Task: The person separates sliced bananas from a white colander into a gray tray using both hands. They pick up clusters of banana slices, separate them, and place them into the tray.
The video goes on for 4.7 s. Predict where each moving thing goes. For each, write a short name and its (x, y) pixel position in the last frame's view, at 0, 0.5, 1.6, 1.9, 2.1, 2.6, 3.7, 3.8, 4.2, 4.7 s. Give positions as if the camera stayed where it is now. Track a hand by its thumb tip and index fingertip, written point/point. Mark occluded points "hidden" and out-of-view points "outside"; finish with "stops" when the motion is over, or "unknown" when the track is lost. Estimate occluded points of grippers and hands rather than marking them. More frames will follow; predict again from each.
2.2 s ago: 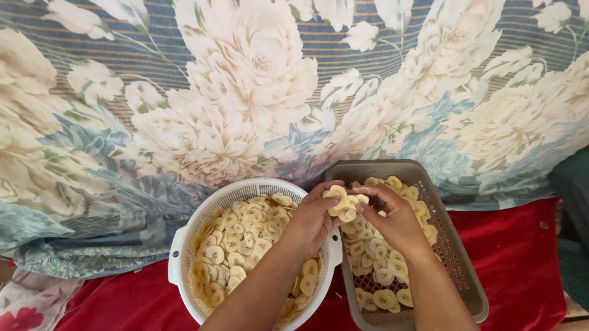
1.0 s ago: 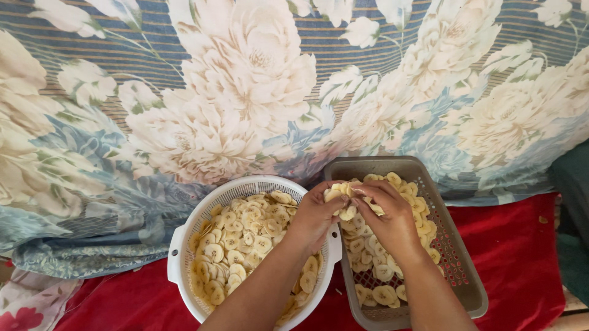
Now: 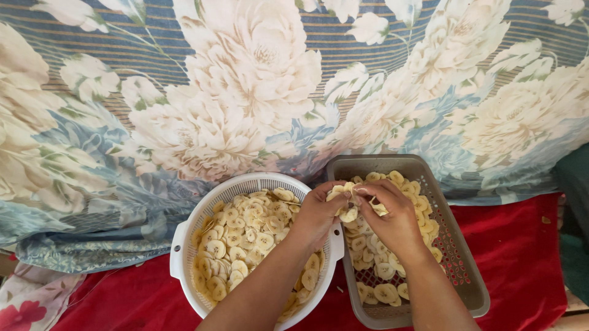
cluster of banana slices: (345, 199) (349, 198) (344, 200) (343, 199) (344, 199) (346, 202) (351, 214) (351, 214) (346, 205) (344, 209)
left hand: (349, 195)/(351, 187) (345, 193)/(348, 186) (341, 192)/(345, 188) (338, 190)/(343, 186) (340, 191)/(345, 188) (345, 193)/(349, 189) (357, 202)/(360, 202) (358, 199)/(361, 202) (350, 208)/(350, 190) (359, 211)/(354, 191)
right hand: (360, 201)/(358, 187) (371, 191)/(372, 183) (359, 203)/(359, 193) (395, 181)/(393, 189) (380, 190)/(381, 181) (382, 183)/(383, 175) (362, 197)/(360, 193) (373, 192)/(370, 186) (412, 175)/(407, 176) (360, 201)/(359, 202)

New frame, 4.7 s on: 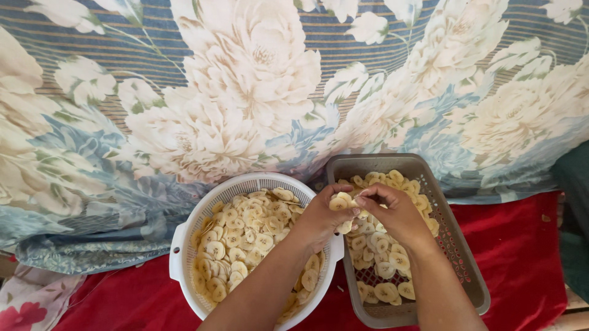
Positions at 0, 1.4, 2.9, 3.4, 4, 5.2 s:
cluster of banana slices: (343, 208) (311, 194) hidden hidden hidden hidden
cluster of banana slices: hidden hidden (335, 186) (345, 192) (338, 189) (336, 189)
left hand: (358, 211)/(353, 190) (321, 206)/(321, 176) (332, 185)/(336, 170) (346, 192)/(349, 177) (342, 193)/(338, 171) (339, 197)/(334, 171)
right hand: (359, 201)/(359, 201) (392, 181)/(394, 174) (373, 183)/(372, 173) (361, 196)/(365, 179) (351, 198)/(353, 187) (348, 198)/(353, 185)

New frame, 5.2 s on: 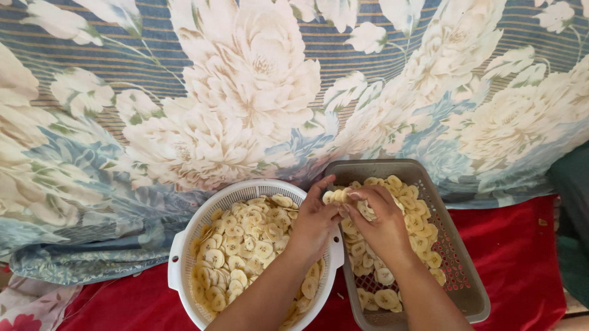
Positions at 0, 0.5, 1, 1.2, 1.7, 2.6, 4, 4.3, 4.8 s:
cluster of banana slices: (337, 197) (339, 200) (339, 201) (338, 203) (338, 206) (340, 207) (345, 206) (343, 204) (343, 201)
right hand: (349, 206)/(355, 193) (358, 201)/(356, 191) (360, 203)/(360, 192) (361, 205)/(360, 195) (405, 179)/(411, 174) (417, 180)/(411, 178) (357, 210)/(359, 203) (384, 189)/(382, 194) (357, 210)/(355, 201)

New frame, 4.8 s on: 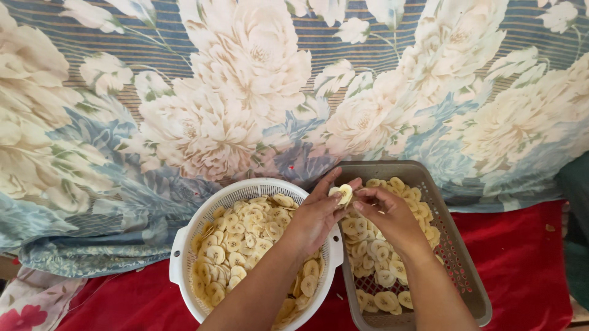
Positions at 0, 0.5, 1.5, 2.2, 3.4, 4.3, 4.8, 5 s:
cluster of banana slices: (341, 194) (344, 195) (342, 197) (361, 197) hidden hidden hidden hidden
cluster of banana slices: hidden hidden hidden hidden hidden hidden (294, 200) (309, 201)
left hand: (337, 196)/(340, 170) (337, 197)/(343, 172) (343, 193)/(340, 170) (365, 200)/(345, 170) (284, 270)/(297, 233) (280, 270)/(295, 261) (297, 198)/(303, 190) (308, 198)/(311, 188)
right hand: (356, 205)/(355, 197) (348, 215)/(352, 197) (375, 201)/(377, 195) (367, 203)/(364, 192) (400, 182)/(401, 176) (396, 184)/(396, 178) (371, 195)/(372, 188) (351, 210)/(347, 196)

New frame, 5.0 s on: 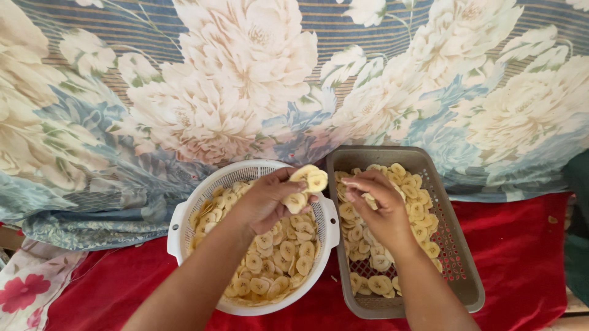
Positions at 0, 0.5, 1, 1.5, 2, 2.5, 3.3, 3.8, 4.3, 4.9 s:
cluster of banana slices: (305, 186) (318, 189) (325, 189) (328, 191) (318, 191) (321, 194) (332, 207) (331, 197) stops
left hand: (303, 183)/(308, 173) (328, 186)/(325, 180) (326, 188)/(327, 180) (331, 191)/(331, 183) (302, 170)/(325, 178) (305, 172)/(328, 182) (331, 215)/(343, 189) (331, 191)/(338, 180) (330, 190)/(336, 192) (333, 194)/(334, 194)
right hand: (348, 197)/(344, 182) (339, 196)/(333, 179) (354, 183)/(350, 175) (362, 182)/(360, 170) (398, 166)/(397, 166) (342, 195)/(338, 186) (337, 199)/(335, 187) (351, 189)/(352, 184) (351, 189)/(353, 183) (344, 193)/(340, 182)

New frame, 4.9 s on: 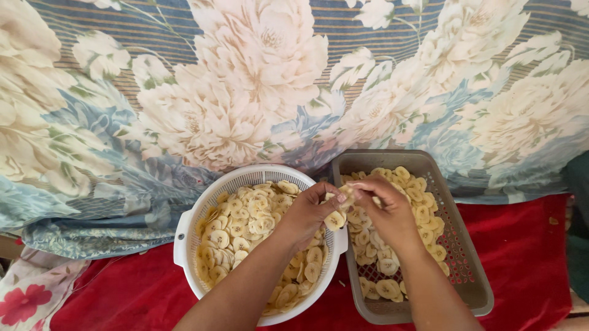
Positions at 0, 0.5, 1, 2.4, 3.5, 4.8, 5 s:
cluster of banana slices: (339, 204) (333, 190) (324, 184) (336, 189) (335, 189) stops
left hand: (342, 197)/(343, 197) (322, 192)/(333, 174) (316, 191)/(324, 166) (329, 196)/(338, 172) (337, 204)/(335, 174) (338, 207)/(336, 171) (337, 204)/(335, 169)
right hand: (354, 196)/(350, 185) (375, 186)/(378, 180) (334, 210)/(335, 196) (350, 193)/(347, 182) (348, 198)/(347, 188) (369, 185)/(367, 180) (389, 177)/(396, 173)

